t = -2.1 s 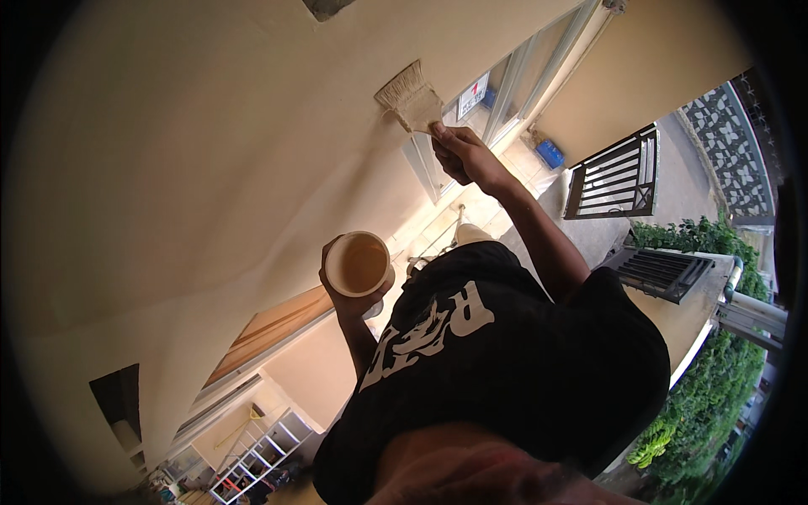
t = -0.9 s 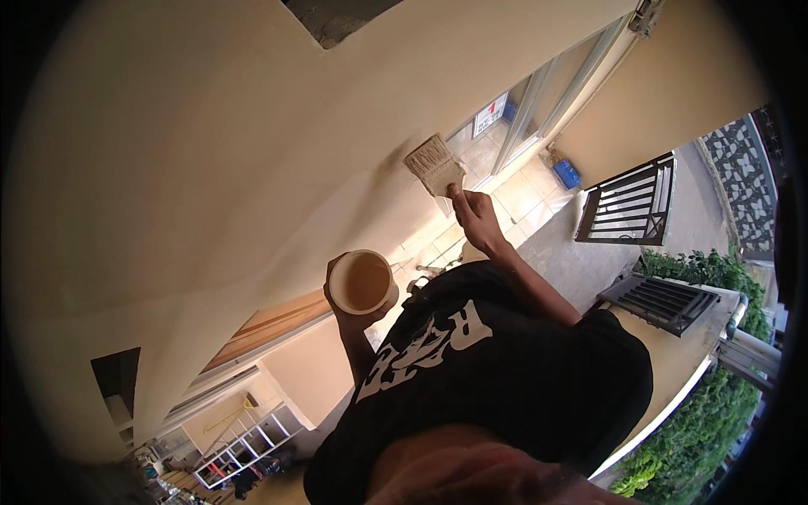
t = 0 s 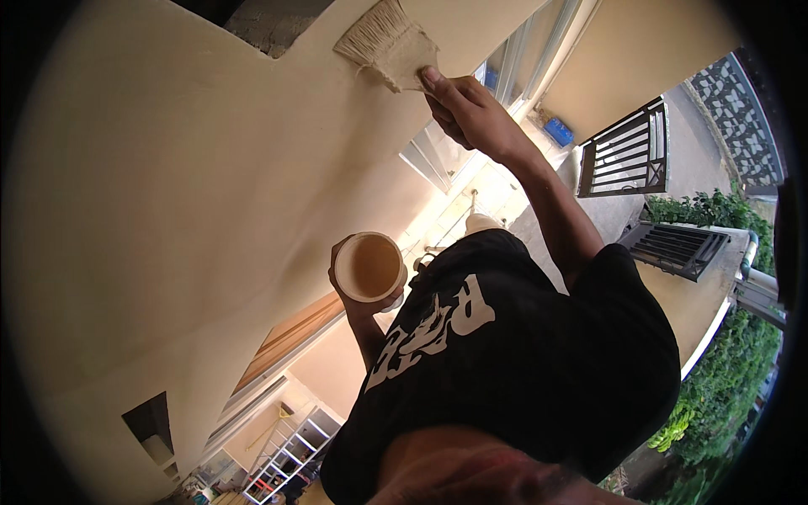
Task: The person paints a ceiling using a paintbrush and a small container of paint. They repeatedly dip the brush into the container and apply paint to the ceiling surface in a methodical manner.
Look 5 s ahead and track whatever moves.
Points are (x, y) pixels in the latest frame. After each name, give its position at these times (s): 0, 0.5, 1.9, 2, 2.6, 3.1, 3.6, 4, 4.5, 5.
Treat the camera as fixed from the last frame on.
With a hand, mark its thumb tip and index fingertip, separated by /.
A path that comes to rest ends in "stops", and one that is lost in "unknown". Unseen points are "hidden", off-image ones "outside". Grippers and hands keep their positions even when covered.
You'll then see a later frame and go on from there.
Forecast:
wide paintbrush: (396, 50) (421, 66) (462, 138) (463, 135) (481, 69) (459, 102) (467, 125) (458, 56) stops
small white paint container: (370, 268) (377, 266) (378, 289) (378, 289) (378, 265) (377, 264) (374, 263) (379, 260) (384, 261) (389, 264)
left hand: (399, 286)/(357, 237) (406, 285)/(366, 239) (410, 301)/(371, 262) (410, 300)/(371, 262) (413, 280)/(369, 238) (412, 274)/(368, 235) (410, 275)/(365, 236) (412, 274)/(372, 231) (417, 278)/(375, 234) (422, 279)/(380, 238)
right hand: (427, 73)/(456, 117) (450, 92)/(472, 129) (467, 155)/(459, 160) (468, 152)/(460, 158) (495, 100)/(482, 119) (482, 107)/(479, 134) (482, 123)/(488, 149) (472, 72)/(476, 106) (474, 74)/(480, 107) (477, 74)/(484, 106)

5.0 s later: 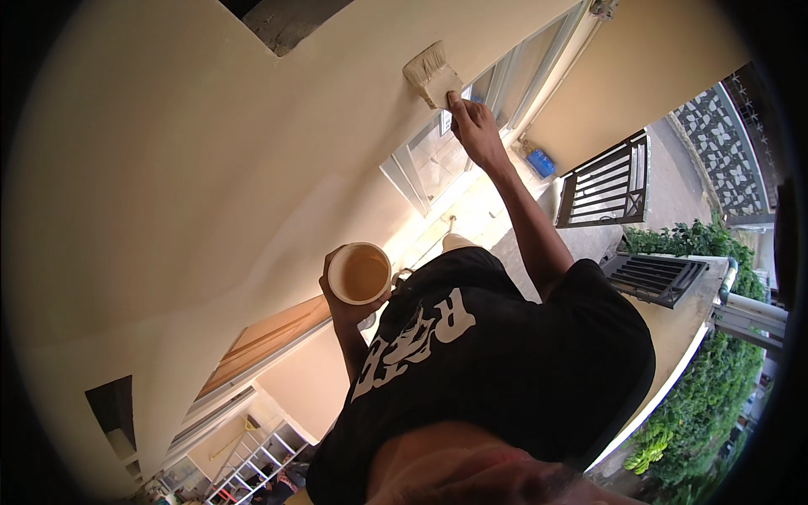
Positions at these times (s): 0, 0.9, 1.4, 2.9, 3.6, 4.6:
wide paintbrush: (437, 78) (461, 90) (455, 104) (461, 125) (400, 139) (353, 123)
right hand: (455, 96)/(460, 128) (484, 95)/(481, 127) (471, 110)/(474, 139) (466, 135)/(463, 157) (410, 160)/(410, 180) (378, 146)/(389, 174)

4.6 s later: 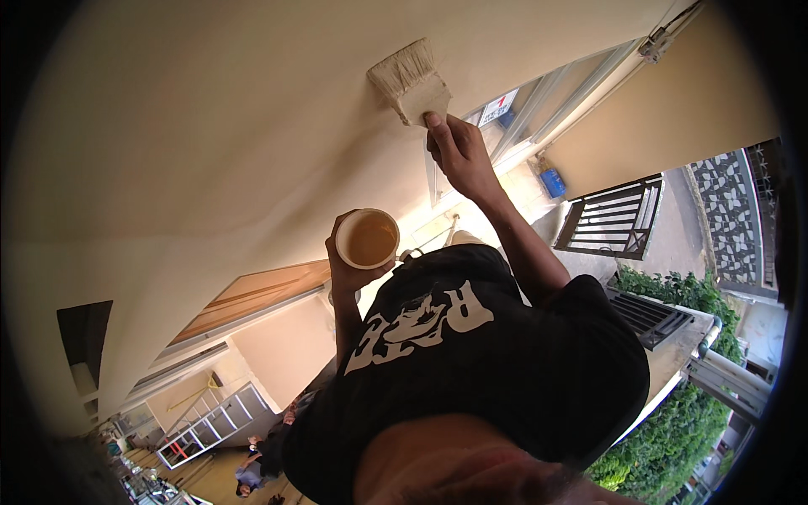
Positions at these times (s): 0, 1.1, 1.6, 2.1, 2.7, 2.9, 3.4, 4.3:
wide paintbrush: (415, 88) (465, 36) (515, 43) (623, 18) outside (534, 1) (567, 16) (418, 178)
small white paint container: (367, 240) (379, 230) (388, 225) (372, 231) hidden hidden hidden (398, 183)
left hand: (393, 261)/(364, 214) (400, 256)/(380, 206) (412, 251)/(391, 201) (401, 248)/(376, 205) unknown
right hand: (437, 116)/(436, 146) (483, 63)/(483, 107) (534, 64)/(537, 94) (637, 23)/(643, 43) (544, 20)/(562, 38) (603, 8)/(615, 34) (563, 36)/(573, 48) (451, 166)/(442, 150)

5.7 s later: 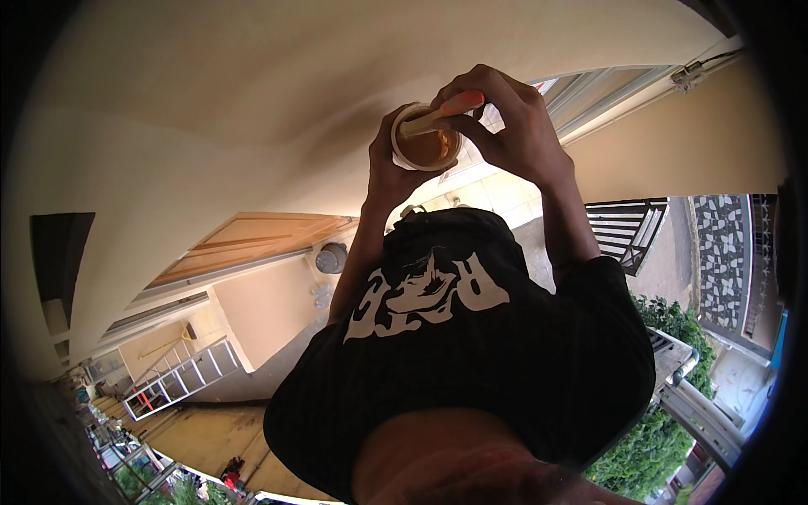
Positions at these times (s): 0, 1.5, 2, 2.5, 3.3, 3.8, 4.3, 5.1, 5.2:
wide paintbrush: (436, 117) (482, 145) (489, 163) (563, 94) (604, 39) (620, 31) (605, 43) (668, 54) hidden
small white paint container: (425, 138) (446, 153) (467, 166) (463, 138) (411, 174) (420, 172) (422, 162) (417, 166) (417, 168)
left hand: (457, 162)/(419, 106) (470, 177)/(447, 124) (482, 194)/(473, 136) (486, 170)/(466, 106) (440, 196)/(407, 149) (449, 192)/(415, 144) (448, 187)/(416, 138) (444, 192)/(416, 139) (443, 192)/(415, 141)
right hand: (445, 119)/(450, 91) (517, 123)/(533, 118) (521, 173)/(516, 160) (589, 126)/(590, 109) (614, 72)/(620, 61) (626, 62)/(631, 50) (609, 83)/(616, 67) (684, 62)/(679, 65) (687, 61)/(685, 66)

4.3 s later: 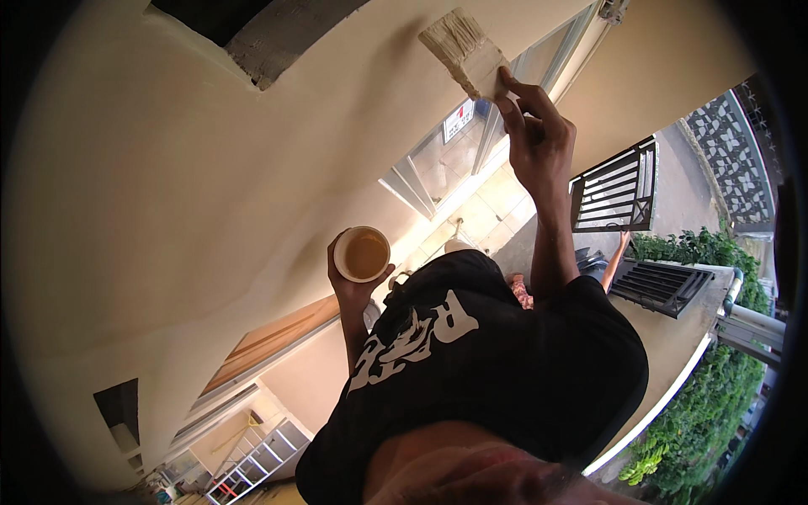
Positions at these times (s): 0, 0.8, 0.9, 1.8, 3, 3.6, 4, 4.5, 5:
wide paintbrush: (471, 58) (555, 16) hidden hidden (414, 87) (401, 132) (446, 119) (438, 103) (457, 73)
right hand: (494, 103)/(495, 79) (576, 14)/(575, 20) (579, 11)/(582, 17) outside/(584, 0) (460, 100)/(468, 100) (446, 140)/(454, 143) (465, 136)/(461, 139) (457, 116)/(457, 149) (475, 87)/(469, 121)

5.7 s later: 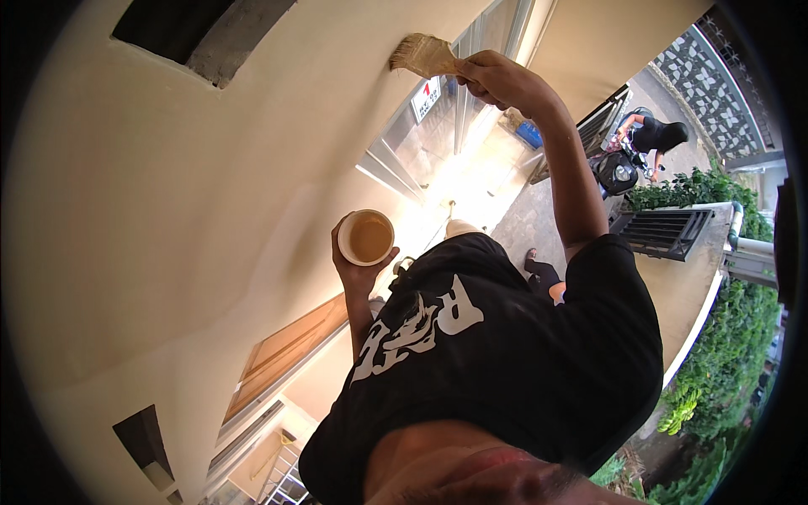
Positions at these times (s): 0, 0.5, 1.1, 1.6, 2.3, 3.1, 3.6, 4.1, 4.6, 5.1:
wide paintbrush: (428, 57) (436, 96) (438, 115) (440, 56) (444, 96) (380, 89) (384, 132) (375, 148) (393, 161) (417, 138)
right hand: (453, 58)/(463, 87) (451, 104)/(460, 127) (463, 112)/(464, 138) (450, 73)/(445, 87) (458, 103)/(460, 117) (407, 110)/(413, 135) (404, 153)/(402, 173) (395, 163)/(402, 185) (410, 171)/(412, 184) (430, 147)/(427, 160)

